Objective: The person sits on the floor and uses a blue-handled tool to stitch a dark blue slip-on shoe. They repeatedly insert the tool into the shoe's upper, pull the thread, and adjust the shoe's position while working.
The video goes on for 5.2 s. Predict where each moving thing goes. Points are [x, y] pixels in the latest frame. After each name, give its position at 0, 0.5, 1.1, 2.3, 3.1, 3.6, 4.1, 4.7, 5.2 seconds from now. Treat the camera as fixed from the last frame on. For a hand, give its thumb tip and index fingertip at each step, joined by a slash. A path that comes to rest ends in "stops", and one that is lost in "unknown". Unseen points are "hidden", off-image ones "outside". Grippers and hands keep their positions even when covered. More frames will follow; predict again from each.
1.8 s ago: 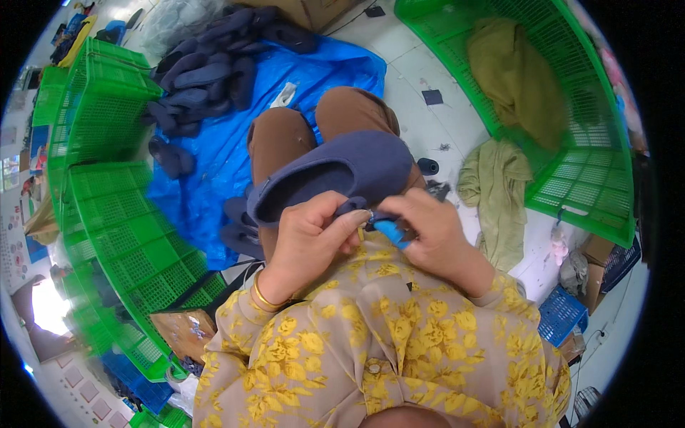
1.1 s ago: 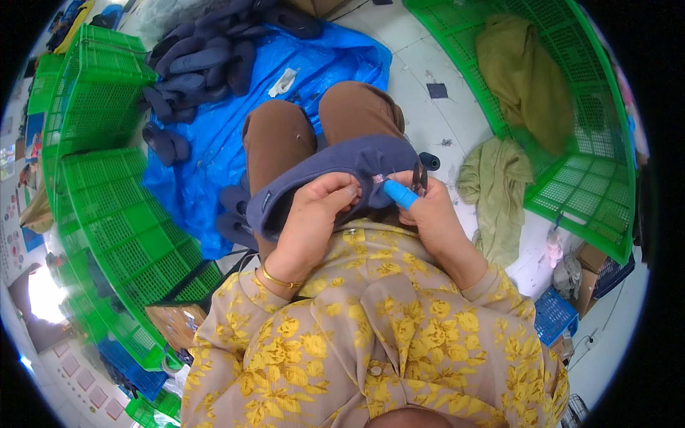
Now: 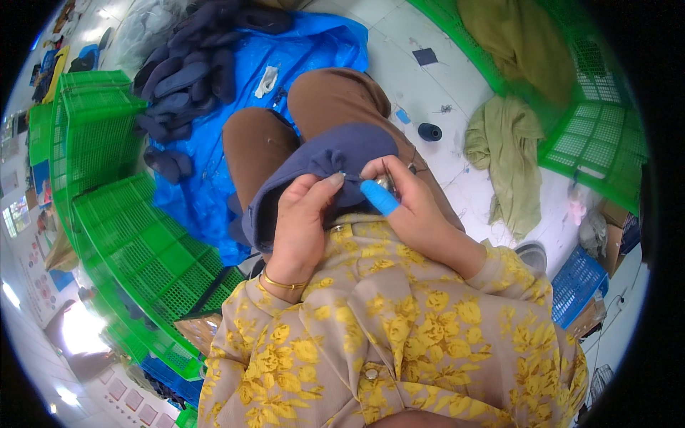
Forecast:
dark blue slip-on shoe with bow: [316, 171] [321, 172] [319, 173] [317, 173] [311, 175] [308, 182] [316, 185] stops
black thread snips: [389, 180] [396, 202] [392, 203] hidden hidden hidden hidden [383, 216] [381, 217]
sewing needle with dark thread: [353, 179] [352, 187] [349, 187] [348, 184] hidden hidden hidden [351, 201] [352, 200]
left hand: [335, 177]/[332, 187] [330, 189]/[334, 182] [328, 191]/[333, 182] [331, 191]/[342, 181] [341, 194]/[351, 187] [332, 188]/[336, 201] [345, 199]/[350, 198] [336, 205]/[344, 197] [341, 204]/[347, 199]
right hand: [373, 193]/[367, 181] [386, 209]/[366, 191] [383, 213]/[362, 191] [373, 199]/[365, 184] [364, 181]/[349, 166] [612, 75]/[588, 41] unknown

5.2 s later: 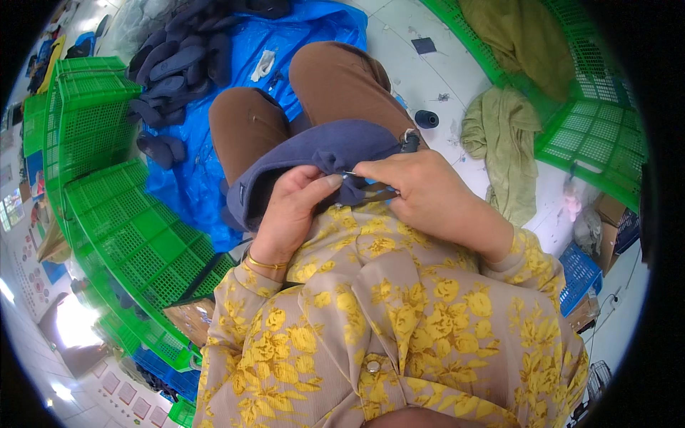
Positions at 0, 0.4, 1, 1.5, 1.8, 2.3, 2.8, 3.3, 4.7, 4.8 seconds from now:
dark blue slip-on shoe with bow: [310, 158] [310, 159] [307, 164] [304, 161] [303, 158] [301, 157] [298, 157] [298, 161] [249, 165] [249, 168]
black thread snips: [379, 192] [373, 194] [359, 188] [394, 161] [396, 156] [382, 160] [364, 177] [343, 196] [547, 14] [474, 36]
left hand: [337, 178]/[344, 173] [344, 179]/[344, 177] [349, 188]/[350, 179] [344, 170]/[355, 180] [348, 167]/[363, 176] [345, 163]/[361, 166] [345, 164]/[357, 164] [344, 168]/[354, 164] [274, 218]/[259, 202] [274, 219]/[257, 204]
right hand: [390, 191]/[362, 169] [383, 194]/[362, 171] [380, 187]/[375, 182] [390, 167]/[371, 162] [385, 162]/[373, 157] [389, 162]/[371, 149] [357, 155]/[350, 130] [365, 177]/[350, 174] [524, 24]/[512, 7] [476, 37]/[462, 19]

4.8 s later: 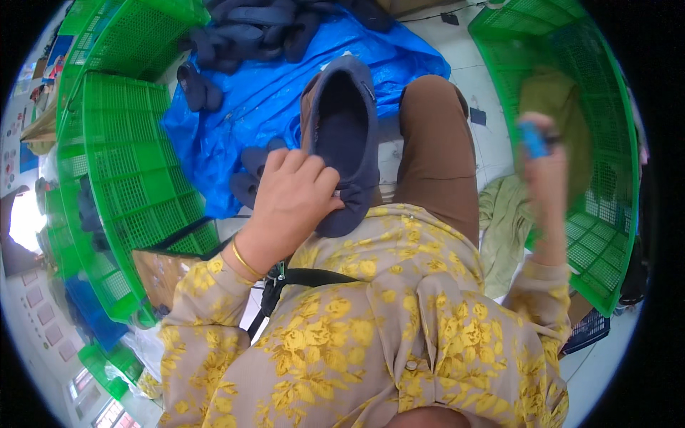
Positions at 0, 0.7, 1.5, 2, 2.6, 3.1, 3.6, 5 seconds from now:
black thread snips: [549, 139] [387, 202] [380, 208] [377, 210] [374, 208] [358, 208] hidden [369, 196]
left hand: [338, 203]/[336, 181] [334, 215]/[329, 202] [333, 216]/[330, 203] [335, 217]/[332, 204] [336, 217]/[335, 204] [338, 216]/[338, 204] [332, 209]/[336, 200] [332, 215]/[333, 204]
right hand: [550, 141]/[548, 124] [371, 212]/[360, 202] [386, 208]/[353, 200] [385, 211]/[350, 201] [375, 210]/[355, 202] [376, 204]/[353, 188] [347, 206]/[340, 200] [378, 203]/[360, 195]

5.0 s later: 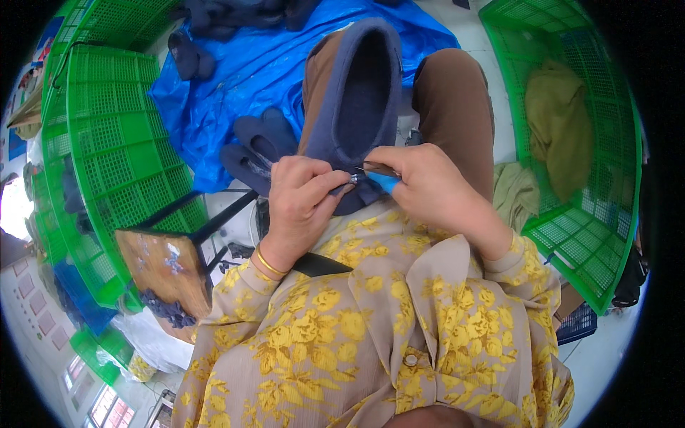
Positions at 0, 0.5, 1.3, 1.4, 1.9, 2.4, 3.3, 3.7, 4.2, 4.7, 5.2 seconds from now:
dark blue slip-on shoe with bow: [355, 112] [351, 109] [353, 108] [352, 108] [357, 111] [358, 112] [357, 111] [355, 110] [352, 107] [351, 104] [345, 101]
black thread snips: [382, 170] [373, 177] [358, 173] [355, 177] [419, 149] [390, 187] [376, 188] [364, 193] [366, 182] [376, 161] [391, 127]
right hand: [392, 179]/[372, 168] [378, 177]/[363, 168] [371, 172]/[347, 162] [373, 157]/[346, 153] [390, 158]/[384, 150] [392, 191]/[373, 182] [384, 195]/[371, 180] [380, 195]/[369, 175] [374, 187]/[364, 168] [362, 184]/[348, 163] [351, 145]/[344, 128]

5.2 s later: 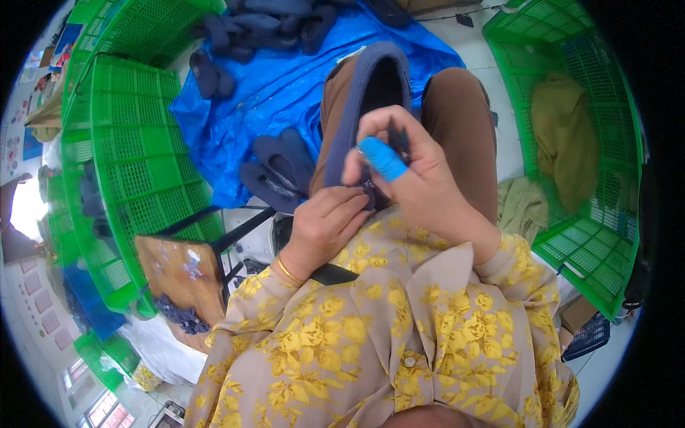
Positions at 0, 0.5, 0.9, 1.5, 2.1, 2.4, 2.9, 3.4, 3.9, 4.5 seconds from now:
dark blue slip-on shoe with bow: [359, 120] [362, 125] [395, 174] [384, 175] [379, 178] [378, 174] [387, 179] [395, 178] [389, 177] [396, 181]
black thread snips: [398, 141] [473, 162] [474, 168] [408, 213] [408, 217] [409, 214] [468, 216] hidden hidden [511, 157]
left hand: [358, 210]/[361, 200] [348, 158]/[348, 148] [382, 150]/[383, 148] [370, 115]/[365, 115] [243, 39]/[250, 41] [299, 42]/[292, 38] [400, 128]/[391, 142] [403, 130]/[397, 130] [400, 131]/[393, 130] [423, 125]/[414, 131]
right hand: [364, 158]/[358, 142] [430, 159]/[424, 150] [451, 170]/[451, 164] [418, 218]/[400, 198] [417, 224]/[405, 206] [418, 222]/[404, 202] [452, 216]/[450, 208] [517, 258]/[519, 268] [527, 223]/[528, 221] [480, 140]/[482, 166]

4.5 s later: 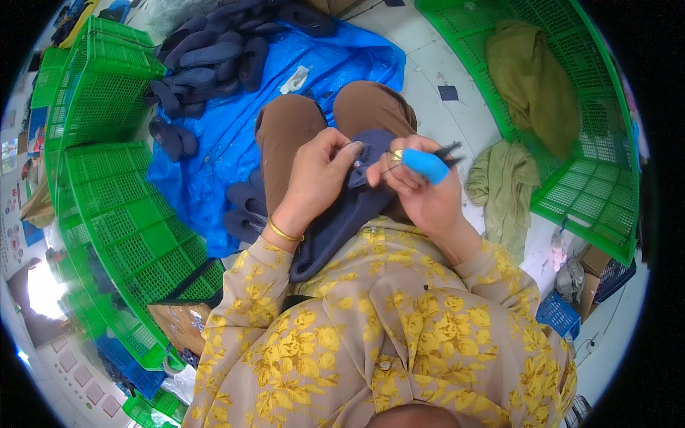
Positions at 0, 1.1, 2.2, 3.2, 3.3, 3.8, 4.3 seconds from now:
black thread snips: [445, 156] [448, 191] [388, 180] [387, 183] [386, 184] [386, 190] hidden
sewing needle with dark thread: [385, 171] [419, 175] [357, 178] [357, 177] [358, 178] [358, 178] hidden
left hand: [356, 146]/[350, 153] [352, 161]/[344, 153] [344, 160]/[343, 159] [346, 163]/[346, 162] [345, 163]/[346, 162] [346, 163]/[352, 166] [348, 164]/[354, 169]
right hand: [402, 152]/[416, 177] [435, 187]/[429, 174] [372, 190]/[366, 196] [370, 190]/[366, 190] [370, 190]/[366, 188] [372, 190]/[366, 184] [378, 202]/[373, 182]

